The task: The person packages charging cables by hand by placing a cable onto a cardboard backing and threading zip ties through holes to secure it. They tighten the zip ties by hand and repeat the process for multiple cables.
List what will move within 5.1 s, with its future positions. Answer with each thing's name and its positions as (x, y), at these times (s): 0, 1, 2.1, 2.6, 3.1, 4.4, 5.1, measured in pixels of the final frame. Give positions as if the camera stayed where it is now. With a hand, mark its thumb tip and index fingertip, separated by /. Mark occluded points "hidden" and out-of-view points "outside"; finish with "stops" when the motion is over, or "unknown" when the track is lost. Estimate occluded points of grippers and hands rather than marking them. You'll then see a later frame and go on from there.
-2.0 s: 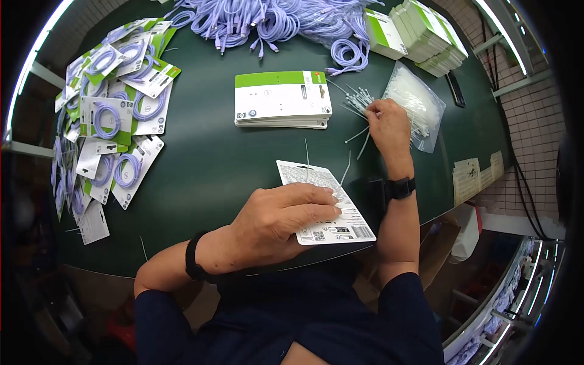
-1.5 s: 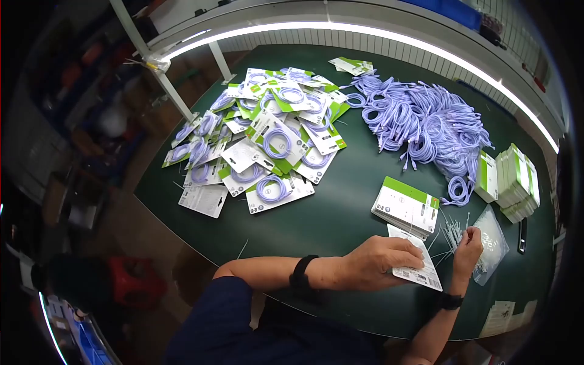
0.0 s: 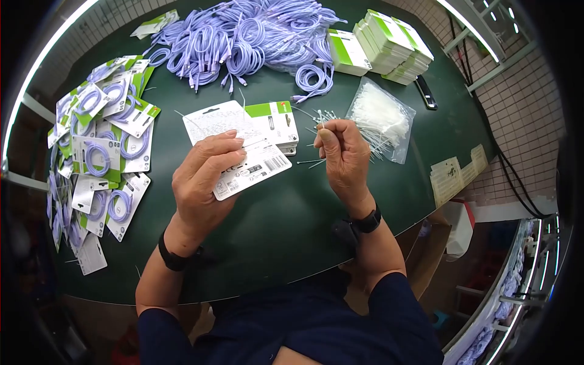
green and white card with coiled purple cable: (235, 150) (245, 155) (254, 185) (285, 195) (262, 194) (261, 182) (266, 188)
white zip tie: (318, 130) (317, 196) (303, 191) (289, 179) (269, 194) (276, 198) (283, 183)
left hand: (248, 169)/(242, 155) (259, 179)/(246, 171) (268, 204)/(268, 198) (275, 204)/(279, 196) (245, 163)/(256, 149) (253, 172)/(253, 148) (261, 175)/(260, 152)
right hand: (320, 132)/(319, 130) (291, 193)/(297, 184) (292, 198)/(287, 190) (306, 179)/(306, 166) (273, 182)/(265, 184) (269, 214)/(286, 209) (281, 176)/(290, 172)

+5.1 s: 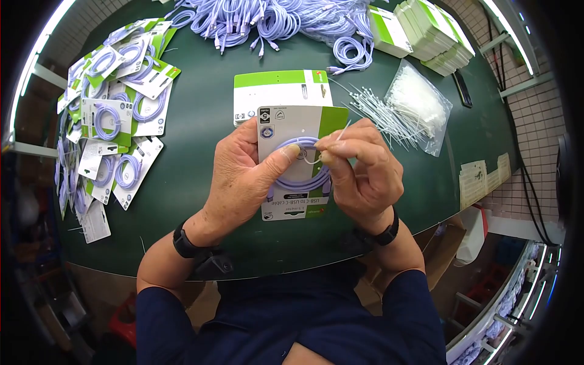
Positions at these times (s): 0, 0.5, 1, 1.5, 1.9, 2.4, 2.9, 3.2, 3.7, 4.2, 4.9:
green and white card with coiled purple cable: (298, 163) (300, 166) (300, 166) (300, 166) (298, 165) (299, 168) (297, 171) (304, 174) (317, 183) (317, 181) (366, 242)
white zip tie: (321, 159) (320, 156) (312, 163) (312, 166) (310, 162) (310, 162) (313, 155) (313, 157) (317, 174) (317, 170) (382, 206)
left hand: (294, 147)/(295, 120) (297, 150)/(299, 124) (299, 152)/(300, 125) (299, 153)/(299, 127) (301, 156)/(300, 129) (304, 159)/(303, 132) (302, 157)/(301, 133) (305, 161)/(306, 134) (315, 175)/(314, 138) (314, 174)/(312, 140) (341, 242)/(362, 209)
right hand: (319, 151)/(332, 147) (321, 153)/(318, 146) (316, 165)/(314, 162) (317, 155)/(315, 149) (314, 148)/(311, 143) (316, 148)/(314, 142) (316, 142)/(314, 135) (351, 130)/(350, 119) (328, 143)/(317, 142) (327, 141)/(323, 145) (324, 114)/(328, 119)

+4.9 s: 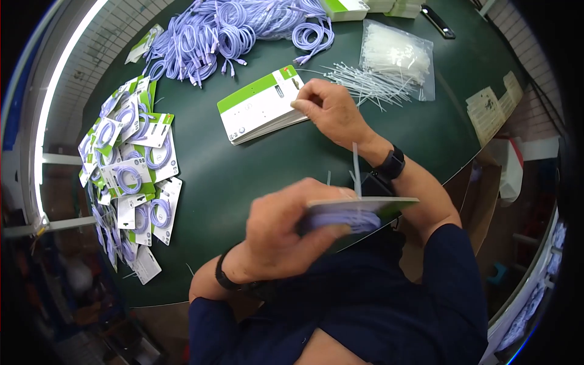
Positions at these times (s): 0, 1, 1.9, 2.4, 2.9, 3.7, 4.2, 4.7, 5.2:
green and white card with coiled purple cable: (351, 213) (285, 158) (295, 135) (289, 130) (286, 132) (288, 125) (258, 137) (90, 161) (106, 134)
white zip tie: (357, 173) (269, 140) (286, 110) (277, 104) (272, 111) hidden hidden hidden hidden
left hand: (330, 218)/(333, 182) (269, 144)/(258, 122) (305, 162)/(298, 146) (289, 154)/(284, 132) (265, 129)/(270, 115) (252, 119)/(238, 98) (229, 156)/(229, 137) (80, 168)/(81, 168) (109, 161)/(101, 153)
right hand: (294, 106)/(301, 109) (284, 147)/(271, 125) (299, 101)/(288, 97) (299, 102)/(288, 95) (293, 112)/(287, 98) (292, 124)/(288, 99) (289, 131)/(282, 109) (288, 140)/(282, 129) (288, 139)/(283, 132)

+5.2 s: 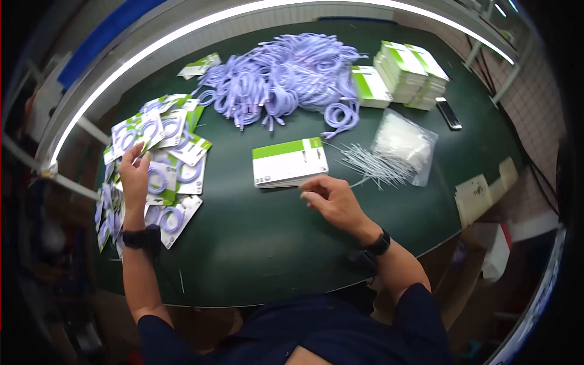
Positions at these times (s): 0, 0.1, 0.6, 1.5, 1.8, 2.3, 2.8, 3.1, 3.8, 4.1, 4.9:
coiled purple cable: (339, 115) (339, 115) (345, 115) (320, 103) (309, 169) (302, 182) (311, 185) (299, 177) (294, 185) (292, 189) (296, 190)
left hand: (149, 156)/(143, 145) (179, 152)/(176, 139) (346, 133)/(342, 122) (319, 116)/(318, 103) (305, 185)/(319, 175) (293, 200)/(308, 189) (322, 214)/(316, 190) (287, 178)/(301, 182) (264, 171)/(288, 171) (262, 170)/(288, 168) (261, 164)/(286, 170)
right hand: (304, 195)/(301, 189) (309, 189)/(306, 183) (323, 183)/(326, 181) (341, 166)/(331, 165) (333, 177)/(314, 171) (320, 190)/(307, 177) (304, 211)/(312, 197) (300, 211)/(301, 202) (318, 173)/(299, 170) (310, 176)/(294, 172) (311, 179)/(298, 169)

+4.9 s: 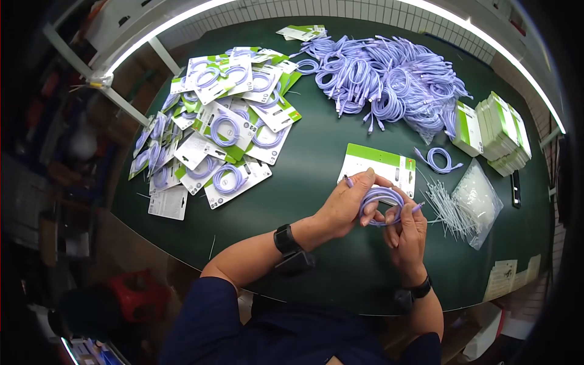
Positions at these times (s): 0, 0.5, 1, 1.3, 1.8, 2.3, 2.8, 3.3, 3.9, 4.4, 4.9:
coiled purple cable: (381, 206) (376, 215) (375, 219) (373, 225) (362, 225) (358, 239) (388, 208) (383, 210) (386, 209) (370, 231) (374, 232)
left hand: (367, 169)/(387, 186) (379, 178)/(389, 192) (372, 218)/(384, 197) (371, 219)/(386, 209) (369, 221)/(373, 216) (361, 230)/(359, 228) (385, 224)/(406, 189) (386, 243)/(407, 213) (380, 240)/(393, 239) (352, 258)/(367, 258) (355, 252)/(367, 252)
right hand: (407, 205)/(395, 188) (401, 207)/(385, 210) (385, 217)/(382, 225) (377, 224)/(374, 233) (367, 225)/(365, 224) (361, 245)/(363, 243) (397, 212)/(386, 227) (397, 214)/(394, 204) (402, 243)/(420, 198) (384, 255)/(378, 242) (377, 263)/(382, 249)

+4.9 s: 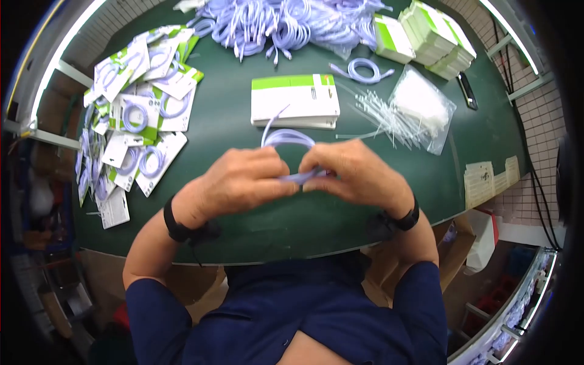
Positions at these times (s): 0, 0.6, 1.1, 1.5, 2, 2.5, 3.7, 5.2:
coiled purple cable: (289, 156) (303, 129) (348, 95) (354, 90) (335, 100) (307, 116) (291, 131) (287, 137)
green and white backing card: (295, 98) (295, 98) (295, 98) (301, 96) (303, 150) (276, 153) (284, 139) (282, 143)
left hand: (277, 185)/(289, 180) (289, 161)/(298, 158) (300, 116)/(303, 77) (294, 119)/(298, 76) (282, 150)/(283, 147) (290, 180)/(289, 168) (283, 154)/(290, 141) (284, 141)/(282, 135)
right hand: (308, 191)/(306, 172) (318, 158)/(310, 151) (344, 126)/(343, 111) (347, 120)/(349, 105) (330, 135)/(337, 121) (303, 146)/(307, 133) (294, 164)/(293, 152) (298, 168)/(290, 157)

